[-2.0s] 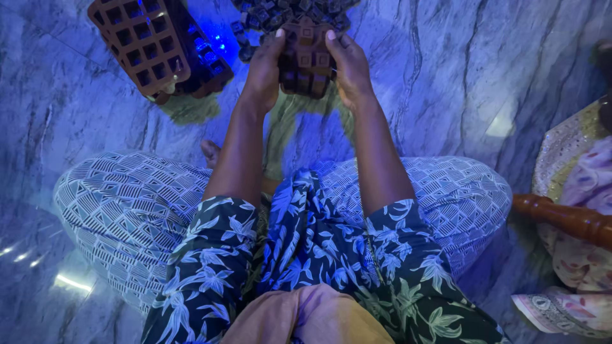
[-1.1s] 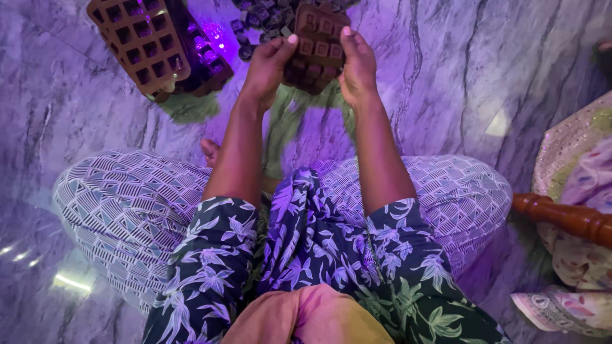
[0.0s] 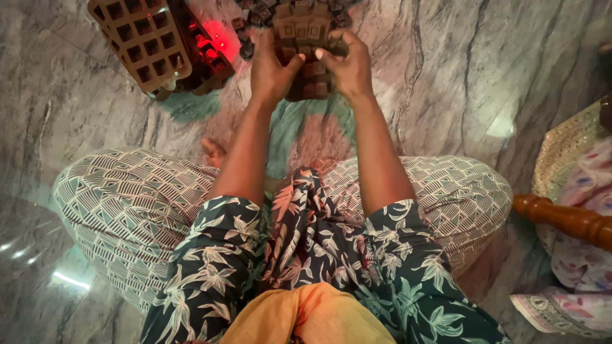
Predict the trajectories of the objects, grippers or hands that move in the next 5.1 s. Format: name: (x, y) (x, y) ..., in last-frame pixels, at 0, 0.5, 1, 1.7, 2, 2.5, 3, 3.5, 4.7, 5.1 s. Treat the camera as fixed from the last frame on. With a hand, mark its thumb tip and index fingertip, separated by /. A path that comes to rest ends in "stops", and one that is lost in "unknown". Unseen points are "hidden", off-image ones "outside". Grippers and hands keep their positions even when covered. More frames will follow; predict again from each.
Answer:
brown silicone chocolate mold: (305, 50) (310, 48) (306, 48) (310, 51) (311, 60) (304, 42) (308, 42) (314, 45) (297, 37) (312, 35)
left hand: (302, 56)/(279, 32) (304, 60)/(287, 36) (306, 60)/(294, 38) (286, 44)/(291, 41) (287, 34)/(305, 38) (304, 63)/(285, 20) (301, 60)/(284, 20) (298, 52)/(295, 45) (291, 57)/(274, 38) (310, 66)/(297, 45)
right hand: (317, 51)/(326, 38) (325, 49)/(334, 38) (326, 46)/(336, 42) (331, 43)/(333, 34) (333, 43)/(332, 32) (320, 58)/(316, 44) (325, 54)/(332, 42) (335, 46)/(335, 39) (306, 65)/(317, 39) (325, 55)/(340, 38)

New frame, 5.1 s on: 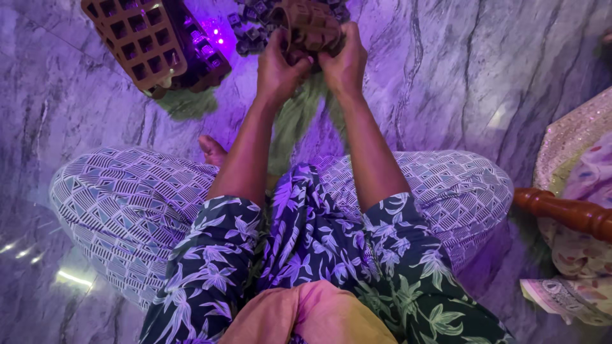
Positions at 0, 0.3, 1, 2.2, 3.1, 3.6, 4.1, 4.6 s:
brown silicone chocolate mold: (309, 31) (316, 30) (304, 34) (304, 37) (312, 45) (313, 44) (297, 45) (294, 43)
left hand: (307, 61)/(294, 40) (292, 40)/(288, 36) (279, 49)/(270, 48) (272, 21)/(296, 17) (276, 32)/(296, 31) (287, 30)/(304, 33) (252, 19)/(268, 10) (254, 21)/(276, 11)
right hand: (323, 51)/(338, 33) (331, 45)/(345, 19) (319, 48)/(321, 21) (330, 33)/(333, 24) (344, 22)/(343, 3) (348, 27)/(335, 18) (330, 39)/(314, 43) (332, 37)/(313, 41)

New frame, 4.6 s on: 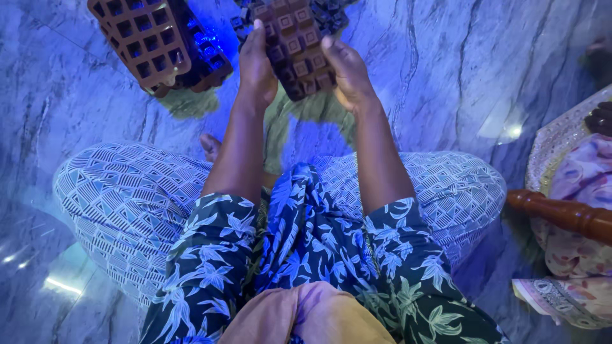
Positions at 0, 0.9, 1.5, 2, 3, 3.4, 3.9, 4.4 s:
brown silicone chocolate mold: (295, 46) (320, 52) (322, 49) (324, 48) (328, 53) (293, 50) (260, 72) (291, 108)
left hand: (256, 24)/(278, 16) (305, 43)/(314, 48) (303, 43)/(308, 52) (300, 43)/(304, 44) (306, 44)/(298, 39) (289, 41)/(297, 33) (250, 44)/(246, 36) (281, 88)/(280, 87)
right hand: (331, 40)/(313, 44) (352, 30)/(342, 36) (359, 32)/(347, 34) (358, 35)/(346, 37) (349, 24)/(343, 30) (309, 64)/(305, 62) (324, 79)/(325, 72) (321, 81)/(324, 73)

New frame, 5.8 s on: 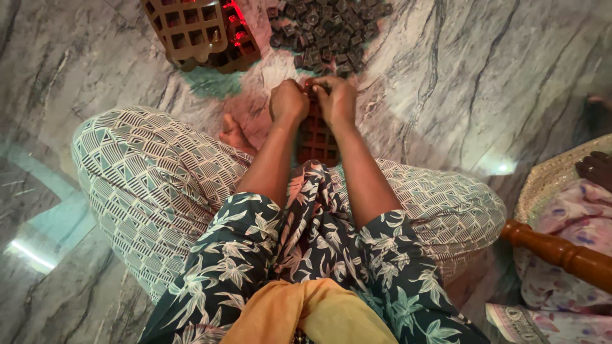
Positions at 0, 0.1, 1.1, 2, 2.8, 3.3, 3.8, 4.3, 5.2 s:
right hand: (315, 86)/(316, 79) (314, 87)/(314, 81) (345, 72)/(350, 62) (328, 89)/(329, 82) (353, 70)/(358, 62) (356, 69)/(366, 62) (336, 88)/(338, 81) (333, 94)/(336, 81) (360, 76)/(365, 58)

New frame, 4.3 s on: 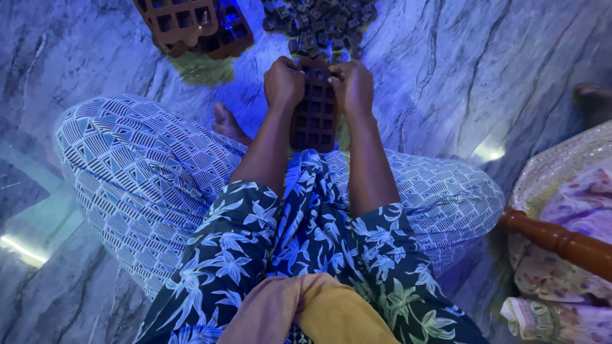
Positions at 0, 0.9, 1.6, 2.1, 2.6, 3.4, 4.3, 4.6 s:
left hand: (299, 72)/(294, 67) (298, 73)/(293, 70) (295, 74)/(290, 76) (300, 84)/(295, 80) (300, 85)/(295, 78) (303, 85)/(292, 77) (316, 52)/(310, 42) (340, 88)/(340, 73)
right hand: (330, 81)/(333, 67) (357, 61)/(362, 43) (309, 96)/(308, 77) (314, 88)/(315, 80) (337, 58)/(344, 50) (320, 86)/(327, 82) (367, 60)/(368, 58) (344, 78)/(344, 77)

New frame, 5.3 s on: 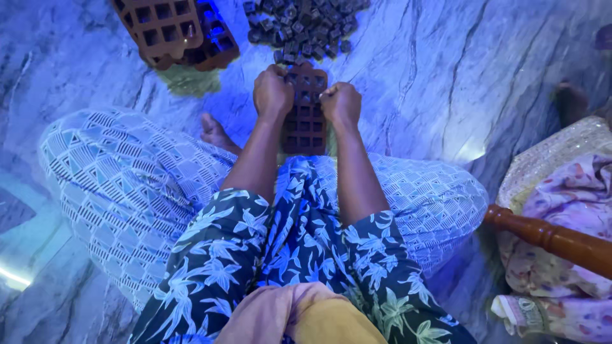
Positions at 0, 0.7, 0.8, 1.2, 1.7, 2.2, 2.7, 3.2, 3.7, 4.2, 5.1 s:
left hand: (285, 81)/(281, 74) (287, 89)/(279, 81) (287, 87)/(279, 80) (291, 89)/(282, 79) (278, 100)/(273, 94) (285, 105)/(278, 100) stops
right hand: (323, 95)/(328, 97) (319, 98)/(325, 97) (324, 88)/(326, 88) (332, 65)/(334, 52) (299, 110)/(301, 101) (300, 106)/(303, 100) (317, 70)/(317, 69) (327, 67)/(333, 61) (313, 111)/(319, 103) (331, 82)/(337, 81) (327, 95)/(334, 86)

